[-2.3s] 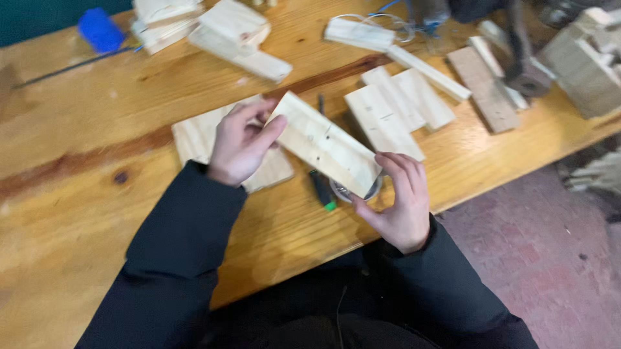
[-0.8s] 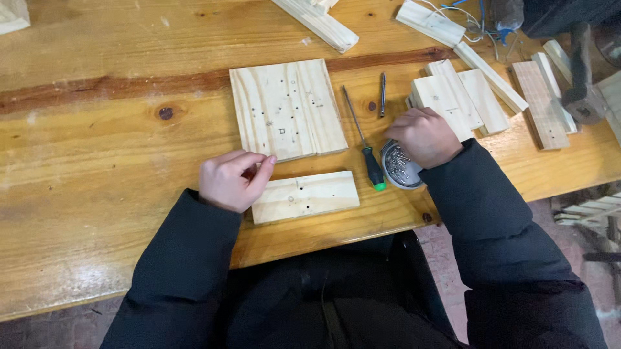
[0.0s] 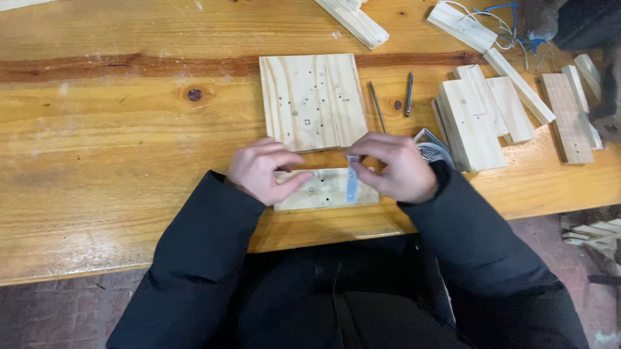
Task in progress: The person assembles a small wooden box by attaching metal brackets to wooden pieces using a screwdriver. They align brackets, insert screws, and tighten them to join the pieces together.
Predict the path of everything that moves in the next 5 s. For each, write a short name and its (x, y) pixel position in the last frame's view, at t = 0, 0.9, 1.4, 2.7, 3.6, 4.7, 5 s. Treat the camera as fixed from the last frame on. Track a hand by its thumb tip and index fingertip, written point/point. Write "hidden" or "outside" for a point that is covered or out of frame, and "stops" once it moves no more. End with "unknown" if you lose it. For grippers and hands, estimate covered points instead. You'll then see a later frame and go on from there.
narrow rectangular wooden plank: (326, 189) (334, 194) (342, 200) (338, 202) (337, 200) (344, 200) (343, 200)
metal L-bracket: (352, 179) (337, 184) (349, 196) (347, 195) stops
left hand: (311, 172)/(304, 164) (314, 205)/(313, 178) (317, 194)/(308, 172) (328, 222)/(320, 192) (327, 219)/(324, 189) (337, 222)/(333, 194) (336, 219)/(332, 198)
right hand: (351, 162)/(346, 160) (342, 176)/(339, 169) (356, 192)/(351, 182) (356, 200)/(356, 186) (409, 184)/(409, 174) (359, 184)/(357, 187) (355, 179)/(351, 183)

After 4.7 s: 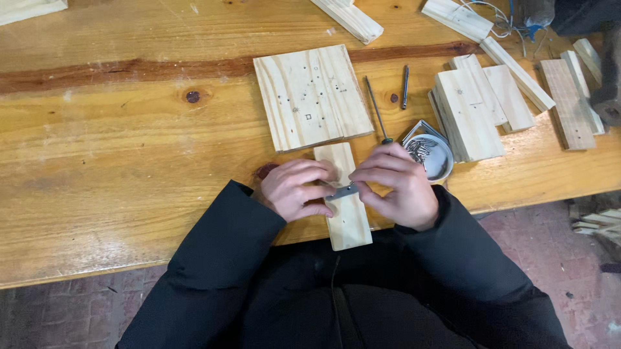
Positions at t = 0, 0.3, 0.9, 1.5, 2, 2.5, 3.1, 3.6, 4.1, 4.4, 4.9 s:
green and black screwdriver: (385, 138) (385, 138) (385, 138) (385, 138) (385, 138) (385, 138) (385, 138) (385, 138) (385, 140) (414, 128) (425, 142)
left hand: (337, 218)/(332, 191) (337, 216)/(331, 195) (331, 192)/(327, 189) (334, 202)/(327, 191) (332, 197)/(326, 190) (330, 197)/(323, 192) (330, 196)/(320, 194) (330, 196)/(321, 193) (333, 209)/(334, 192) (333, 205)/(338, 192) (335, 203)/(344, 191)
right hand: (357, 180)/(355, 182) (352, 175)/(349, 179) (363, 176)/(357, 180) (355, 178)/(352, 180) (352, 174)/(348, 174) (352, 186)/(344, 178) (355, 190)/(343, 175) (367, 189)/(367, 162) (387, 174)/(400, 159) (426, 152)/(434, 137) (469, 130)/(514, 101)

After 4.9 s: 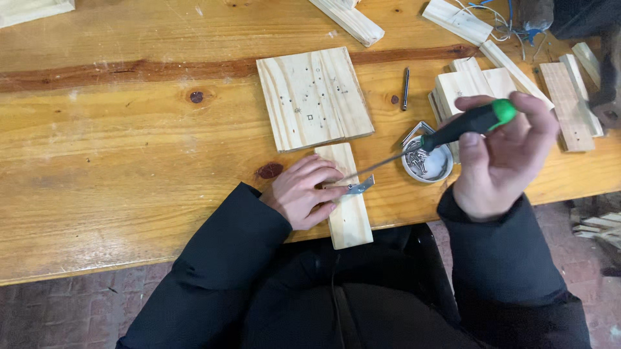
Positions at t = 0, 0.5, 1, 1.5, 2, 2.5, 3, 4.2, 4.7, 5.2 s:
green and black screwdriver: (427, 142) (412, 139) (397, 142) (387, 143) (386, 141) (387, 143) (383, 145) (383, 154) (381, 149) (388, 151)
left hand: (337, 203)/(346, 191) (337, 204)/(347, 192) (338, 204)/(347, 193) (338, 204)/(347, 193) (337, 205)/(346, 194) (333, 203)/(334, 185) (326, 195)/(330, 194) (329, 188)/(331, 188) stops
right hand: (470, 130)/(514, 103) (446, 129)/(476, 86) (405, 136)/(435, 94) (390, 138)/(421, 96) (380, 141)/(415, 94) (387, 140)/(420, 98) (375, 150)/(415, 106) (382, 157)/(410, 123) (375, 150)/(408, 115) (384, 147)/(418, 111)

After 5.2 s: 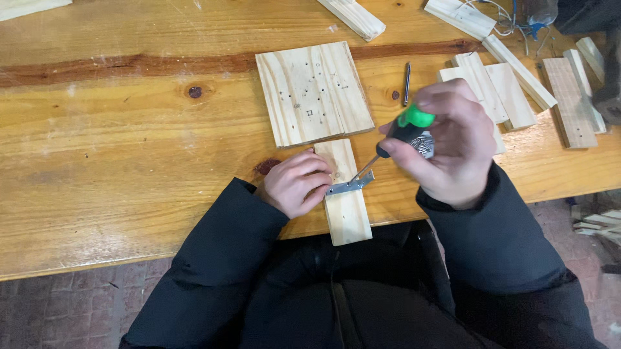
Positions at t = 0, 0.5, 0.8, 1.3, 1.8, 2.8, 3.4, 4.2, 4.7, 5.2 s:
green and black screwdriver: (388, 145) (422, 127) (398, 144) (387, 149) (387, 149) (387, 149) (387, 149) (387, 149) (385, 152) (461, 138)
small metal screw: hidden hidden hidden hidden hidden (386, 171) (346, 182) (340, 191) stops
left hand: (328, 184)/(330, 184) (333, 223)/(334, 182) (337, 222)/(333, 184) (344, 219)/(341, 185) (344, 202)/(336, 185) stops
right hand: (385, 142)/(420, 106) (432, 146)/(455, 156) (396, 169)/(418, 179) (427, 161)/(430, 166) (412, 160)/(408, 156) (388, 170)/(385, 168) (350, 178)/(349, 179) (338, 188)/(346, 187) (380, 187)/(393, 163) (495, 153)/(558, 144)

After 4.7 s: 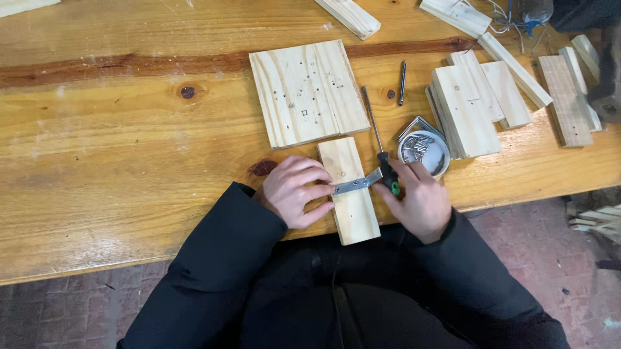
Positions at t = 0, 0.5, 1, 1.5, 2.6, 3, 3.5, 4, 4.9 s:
green and black screwdriver: (381, 152) (457, 139) (403, 153) (379, 154) (376, 152) (378, 152) stops
right hand: (376, 187)/(389, 163) (491, 153)/(555, 145) (434, 155)/(471, 113) (389, 152)/(416, 111) (370, 147)/(415, 117) (377, 145)/(420, 120) (386, 144)/(414, 115) (375, 149)/(412, 114) (381, 142)/(414, 105)

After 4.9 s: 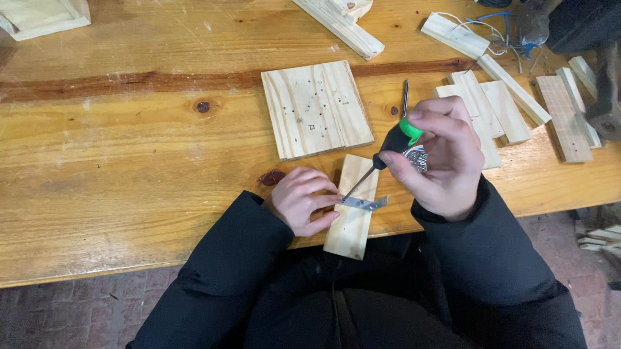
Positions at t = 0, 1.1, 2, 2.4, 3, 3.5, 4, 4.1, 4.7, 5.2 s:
narrow rectangular wooden plank: (351, 207) (352, 207) (356, 201) (351, 182) (340, 161) (372, 129) (351, 119) (340, 117) (316, 125) (314, 126)
square wooden board with holes: (317, 111) (317, 111) (317, 111) (317, 111) (317, 111) (314, 106) (325, 163) (327, 175) (329, 182) (329, 182)
metal L-bracket: (365, 204) (362, 204) (370, 201) (362, 194) (352, 184) (376, 153) (357, 142) (345, 141) (323, 144) (322, 142)
green and black screwdriver: (383, 159) (397, 157) (397, 160) (397, 160) (397, 160) (397, 160) (397, 160) (397, 160) hidden hidden
small metal screw: (360, 203) (360, 203) (367, 200) (357, 188) (350, 167) (383, 137) (361, 127) (348, 125) (321, 133) (320, 133)
small metal screw: (343, 200) (341, 199) (348, 193) (340, 178) (366, 153) (388, 131) (367, 121) (353, 119) (324, 125) (321, 124)
left hand: (339, 212)/(340, 201) (340, 208)/(338, 189) (348, 209)/(343, 181) (336, 183)/(336, 158) (341, 167)/(340, 152) (315, 134)/(304, 104) (319, 194)/(311, 155) (320, 208)/(313, 168) (326, 187)/(326, 164) (324, 186)/(324, 163)
right hand: (383, 153)/(414, 120) (397, 184)/(415, 182) (379, 212)/(377, 200) (363, 204)/(361, 193) (346, 167)/(348, 147) (388, 136)/(391, 118) (369, 125)/(371, 107) (356, 123)/(357, 106) (328, 126)/(328, 110) (331, 128)/(332, 106)

